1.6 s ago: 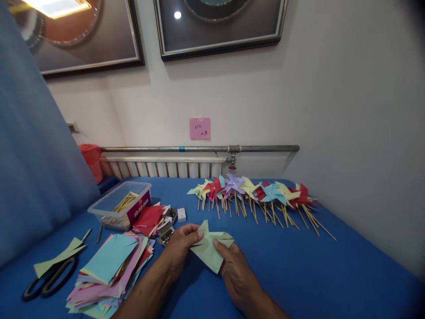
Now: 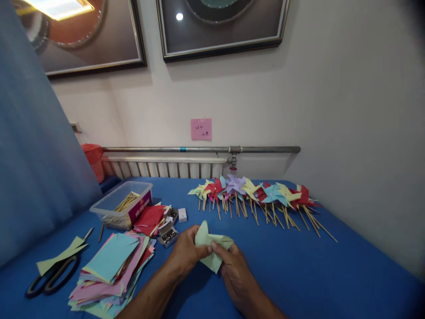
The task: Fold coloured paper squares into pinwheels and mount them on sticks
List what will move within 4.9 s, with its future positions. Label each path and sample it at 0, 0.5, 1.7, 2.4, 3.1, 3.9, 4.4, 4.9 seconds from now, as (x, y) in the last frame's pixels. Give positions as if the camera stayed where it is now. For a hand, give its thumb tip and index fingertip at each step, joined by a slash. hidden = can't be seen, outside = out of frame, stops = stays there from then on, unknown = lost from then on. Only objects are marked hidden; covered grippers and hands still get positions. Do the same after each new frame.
right hand: (211, 239)/(209, 234) (214, 232)/(216, 228) (211, 237)/(217, 237) (210, 240)/(213, 245) (208, 241)/(211, 248) stops

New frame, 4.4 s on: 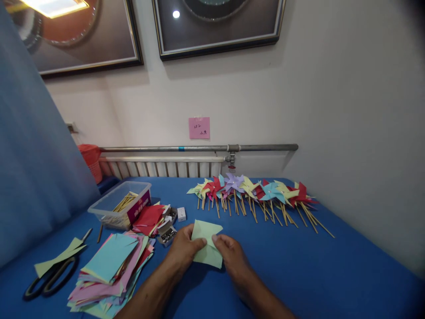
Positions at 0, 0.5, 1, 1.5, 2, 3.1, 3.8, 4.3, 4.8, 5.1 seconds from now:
left hand: (210, 241)/(209, 232) (210, 241)/(209, 234) (213, 243)/(211, 237) (202, 230)/(198, 228) (196, 230)/(197, 223) (208, 239)/(214, 242) (208, 240)/(215, 244) (205, 242)/(215, 244) (202, 227)/(198, 219) (211, 241)/(205, 233)
right hand: (210, 232)/(211, 247) (207, 237)/(213, 248) (209, 241)/(212, 247) (206, 242)/(210, 248) (207, 244)/(211, 250) (208, 239)/(210, 243) (209, 236)/(213, 243) (210, 236)/(213, 244) (210, 238)/(213, 245) (208, 240)/(211, 246)

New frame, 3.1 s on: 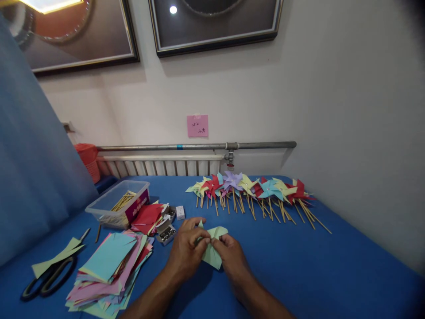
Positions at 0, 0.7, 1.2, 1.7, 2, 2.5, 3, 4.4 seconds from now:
left hand: (206, 237)/(212, 240) (206, 238)/(213, 242) (203, 240)/(213, 242) (200, 225)/(196, 218) (209, 239)/(204, 231) (211, 243)/(203, 233) (204, 240)/(201, 232) (205, 240)/(201, 232)
right hand: (207, 237)/(208, 241) (207, 234)/(211, 241) (208, 234)/(212, 242) (209, 236)/(211, 243) (206, 238)/(209, 243) (204, 239)/(207, 245) (208, 232)/(211, 238) (219, 223)/(219, 235)

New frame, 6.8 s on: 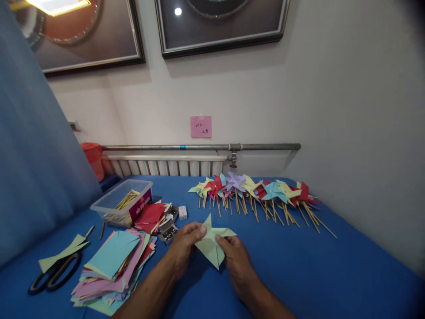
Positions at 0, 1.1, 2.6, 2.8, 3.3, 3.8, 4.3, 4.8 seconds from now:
left hand: (207, 226)/(208, 233) (213, 240)/(209, 230) (211, 247)/(209, 236) (211, 249)/(210, 239) (212, 240)/(208, 233) (217, 242)/(210, 232) stops

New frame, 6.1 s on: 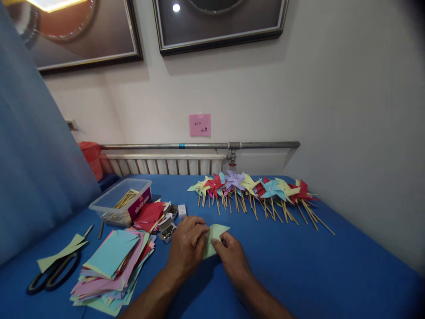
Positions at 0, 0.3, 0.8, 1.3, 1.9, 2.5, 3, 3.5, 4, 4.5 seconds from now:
left hand: (204, 230)/(211, 232) (204, 230)/(211, 233) (201, 227)/(205, 230) (207, 235)/(214, 239) (207, 235)/(213, 240) (203, 240)/(216, 238) (202, 230)/(205, 224) (212, 241)/(205, 228) (212, 237)/(205, 227) (212, 240)/(206, 230)

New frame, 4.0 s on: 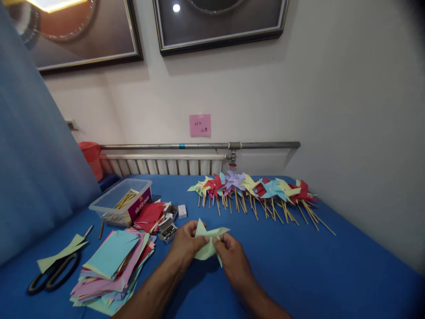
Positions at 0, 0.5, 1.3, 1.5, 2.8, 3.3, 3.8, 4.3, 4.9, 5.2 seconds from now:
left hand: (212, 237)/(205, 227) (212, 241)/(206, 231) (211, 241)/(206, 230) (210, 241)/(206, 229) (206, 248)/(209, 237) (208, 231)/(206, 228) (217, 241)/(207, 227) (210, 241)/(206, 229) (212, 246)/(210, 234) (214, 241)/(208, 232)
right hand: (210, 236)/(213, 245) (209, 236)/(213, 246) (208, 237)/(211, 245) (207, 237)/(211, 243) (213, 248)/(205, 231) (212, 237)/(213, 228) (212, 237)/(216, 229) (209, 235)/(211, 237) (210, 243)/(204, 238) (210, 243)/(205, 239)

